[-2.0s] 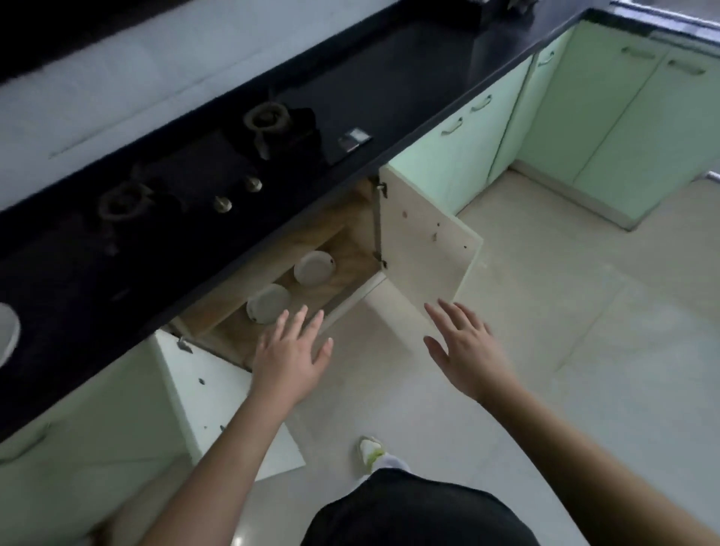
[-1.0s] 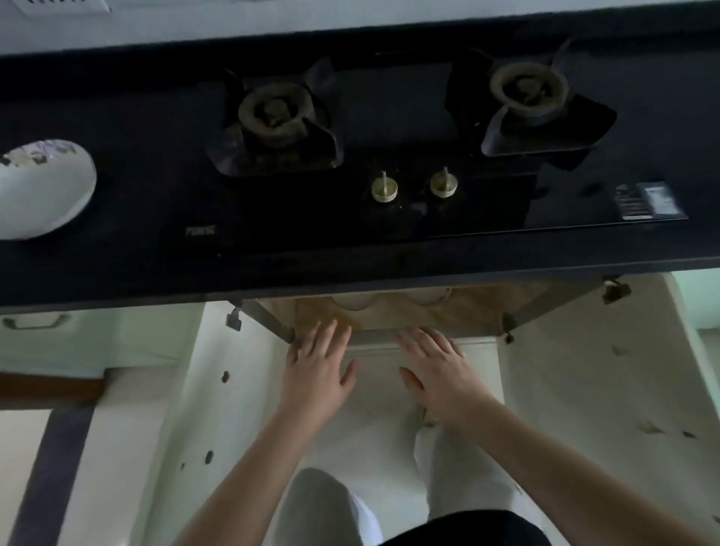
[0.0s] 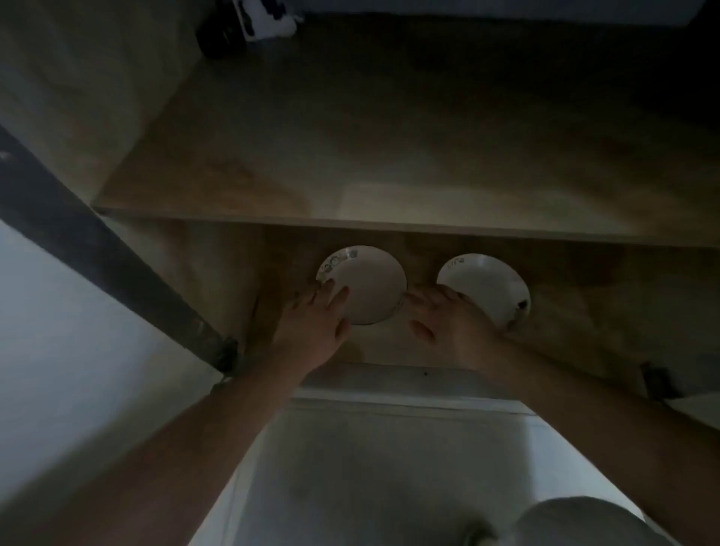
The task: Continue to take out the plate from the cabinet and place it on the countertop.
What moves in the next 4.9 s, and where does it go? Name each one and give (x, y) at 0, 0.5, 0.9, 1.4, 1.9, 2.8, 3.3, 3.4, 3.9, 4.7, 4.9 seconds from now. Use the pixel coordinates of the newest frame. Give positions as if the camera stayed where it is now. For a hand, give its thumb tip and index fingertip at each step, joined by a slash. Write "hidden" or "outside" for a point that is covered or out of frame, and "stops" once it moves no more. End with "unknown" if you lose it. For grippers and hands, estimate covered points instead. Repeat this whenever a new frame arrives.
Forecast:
white plate with cartoon rim: (362, 285) (362, 289) (361, 289) (362, 302) (346, 327) hidden hidden hidden hidden hidden hidden
left hand: (346, 320)/(344, 287) (330, 295)/(324, 275) (301, 276)/(329, 280) (297, 280)/(325, 298) (297, 330)/(305, 323) unknown
right hand: (410, 319)/(402, 290) (397, 299)/(400, 273) (403, 282)/(407, 276) (401, 279)/(397, 283) (400, 316)/(392, 309) unknown

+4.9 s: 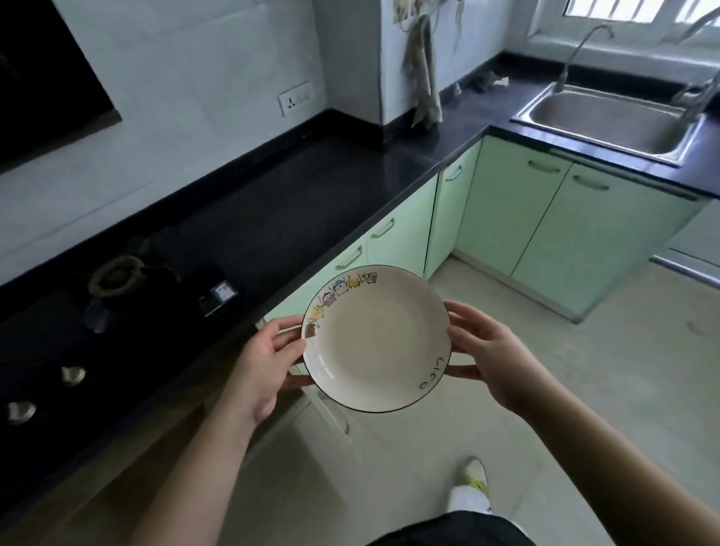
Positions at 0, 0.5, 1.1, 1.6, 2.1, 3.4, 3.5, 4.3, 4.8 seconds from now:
white plate with cartoon rim: (377, 338) (461, 257) (364, 222) (300, 215) (264, 215) (260, 223) stops
left hand: (302, 341)/(305, 320) (393, 265)/(399, 244) (315, 241)/(311, 226) (261, 236)/(256, 221) (237, 232)/(227, 225) (226, 246)/(216, 247) (225, 249)/(216, 249) (264, 247)/(241, 245) (305, 258)/(275, 252)
right hand: (449, 327)/(434, 305) (520, 245)/(507, 223) (403, 205)/(390, 190) (333, 200)/(318, 190) (286, 199)/(278, 193) (288, 201)/(285, 201) (290, 201)/(287, 201) (304, 209)/(294, 198) (351, 211)/(336, 201)

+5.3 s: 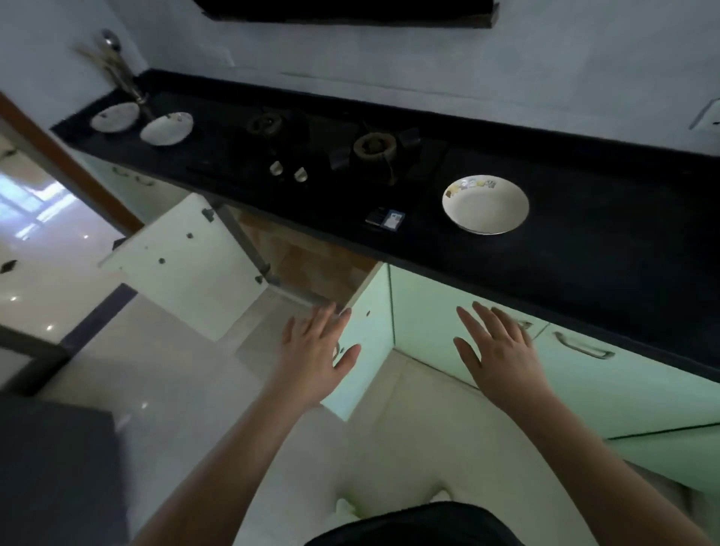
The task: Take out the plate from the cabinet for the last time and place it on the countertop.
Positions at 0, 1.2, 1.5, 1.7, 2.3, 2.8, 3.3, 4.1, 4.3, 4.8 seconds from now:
left hand: (355, 344)/(346, 308) (12, 460)/(7, 418) (34, 381)/(40, 347) (34, 329)/(58, 305) (121, 237)/(151, 232) (227, 242)/(245, 234) (301, 279)/(310, 273) (342, 280)/(349, 271) (344, 272)/(348, 269) (342, 263)/(351, 269)
right hand: (457, 340)/(463, 307) (141, 414)/(153, 378) (146, 351)/(158, 325) (148, 319)/(160, 294) (174, 255)/(193, 235) (252, 254)/(273, 243) (319, 281)/(331, 271) (362, 293)/(370, 285) (371, 287)/(377, 282) (386, 283)/(384, 283)

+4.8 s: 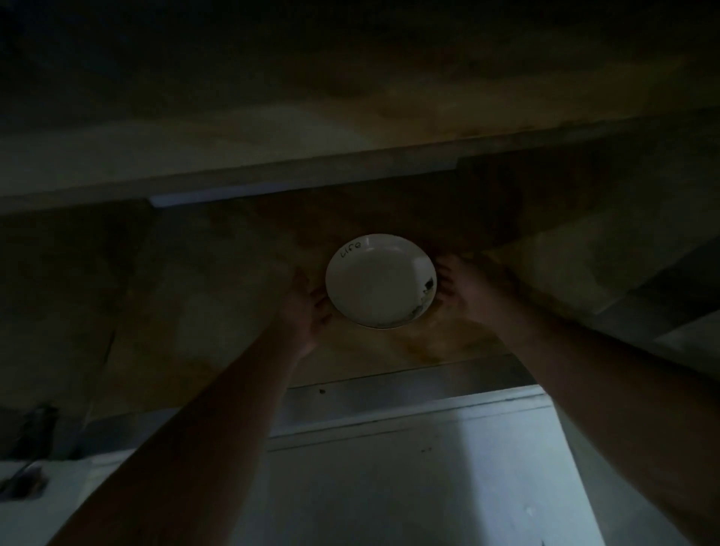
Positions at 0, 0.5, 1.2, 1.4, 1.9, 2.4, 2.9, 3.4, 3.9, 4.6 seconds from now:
white plate with cartoon rim: (380, 280) (378, 298) (353, 377) (315, 430) hidden hidden hidden hidden hidden hidden
left hand: (298, 270)/(326, 273) (299, 279)/(333, 292) (261, 395)/(278, 385) (175, 470)/(196, 433) unknown
right hand: (442, 256)/(426, 263) (436, 266)/(422, 273) (428, 363)/(415, 343) (430, 412)/(413, 378) unknown

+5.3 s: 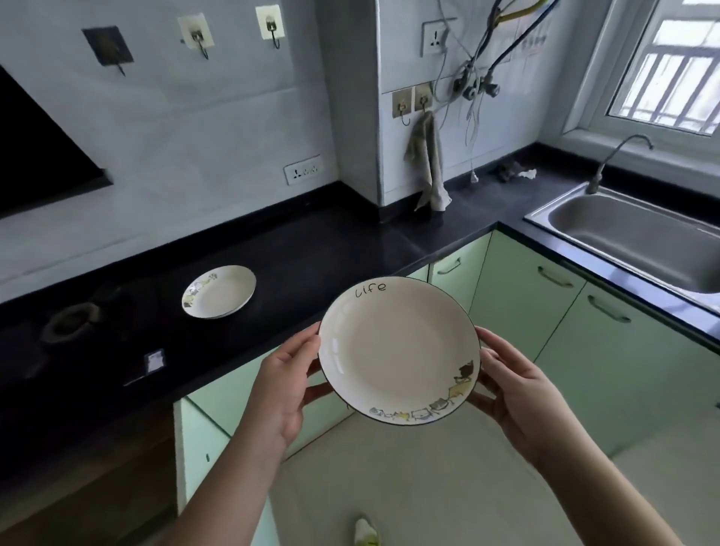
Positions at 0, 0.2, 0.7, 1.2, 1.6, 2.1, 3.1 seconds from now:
white plate with cartoon rim: (399, 350) (366, 302) (350, 261) (345, 238) (333, 244) (323, 246) (325, 248)
left hand: (317, 336)/(329, 318) (298, 297)/(304, 278) (300, 268)/(304, 254) (308, 244)/(308, 234) (301, 255)/(299, 247) (293, 259)/(290, 253) (294, 259)/(289, 259)
right hand: (477, 352)/(465, 332) (432, 297)/(422, 284) (396, 249)/(388, 242) (379, 231)/(372, 226) (363, 232)/(357, 229) (351, 233)/(346, 230) (350, 235)/(346, 233)

